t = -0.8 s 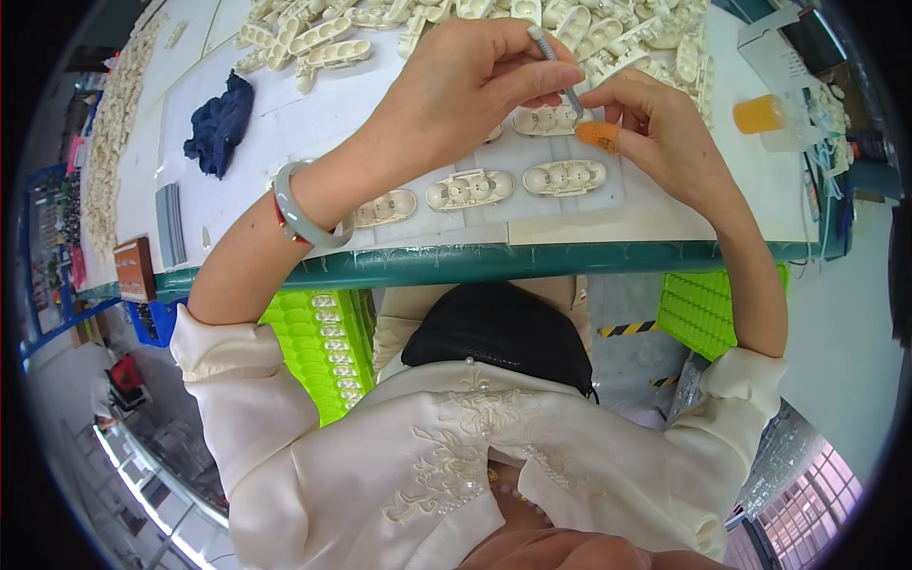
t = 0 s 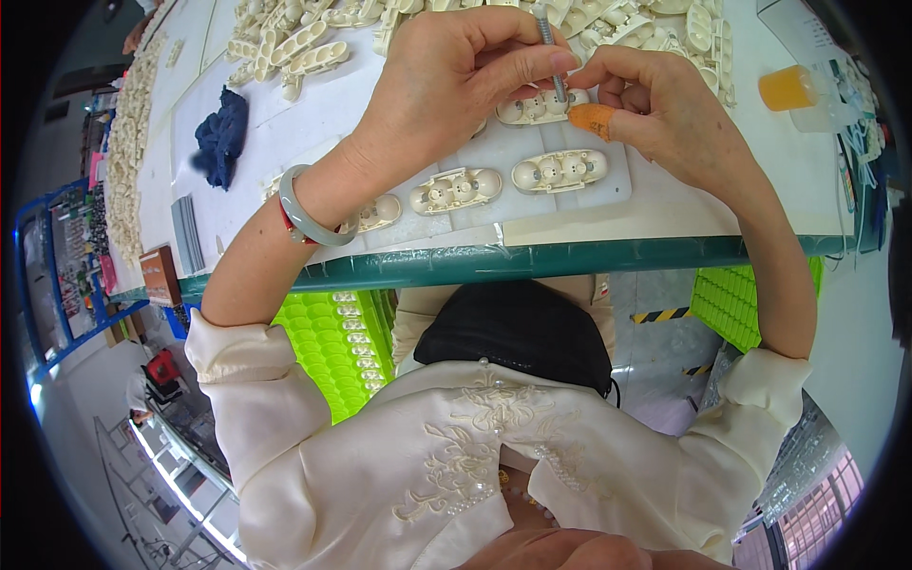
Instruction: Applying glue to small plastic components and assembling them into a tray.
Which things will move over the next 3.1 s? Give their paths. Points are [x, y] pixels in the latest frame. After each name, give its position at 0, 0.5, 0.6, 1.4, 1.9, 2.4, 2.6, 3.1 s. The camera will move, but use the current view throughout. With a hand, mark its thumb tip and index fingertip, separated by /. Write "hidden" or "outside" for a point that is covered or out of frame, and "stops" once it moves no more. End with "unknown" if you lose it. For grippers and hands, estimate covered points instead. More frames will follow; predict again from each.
thin gray rod: [551, 53] [548, 57] [548, 59] [533, 70] [524, 77] hidden hidden hidden
left hand: [551, 61]/[552, 64] [557, 90]/[566, 72] [566, 77]/[561, 61] [540, 72]/[526, 49] [534, 93]/[534, 75] [529, 88]/[528, 70] [499, 48]/[498, 33] [459, 97]/[454, 85]
right hand: [591, 118]/[590, 101] [588, 98]/[582, 105] [587, 88]/[576, 96] [587, 76]/[583, 91] [563, 79]/[564, 91] [559, 79]/[564, 89] [541, 78]/[555, 90] [543, 83]/[561, 89]

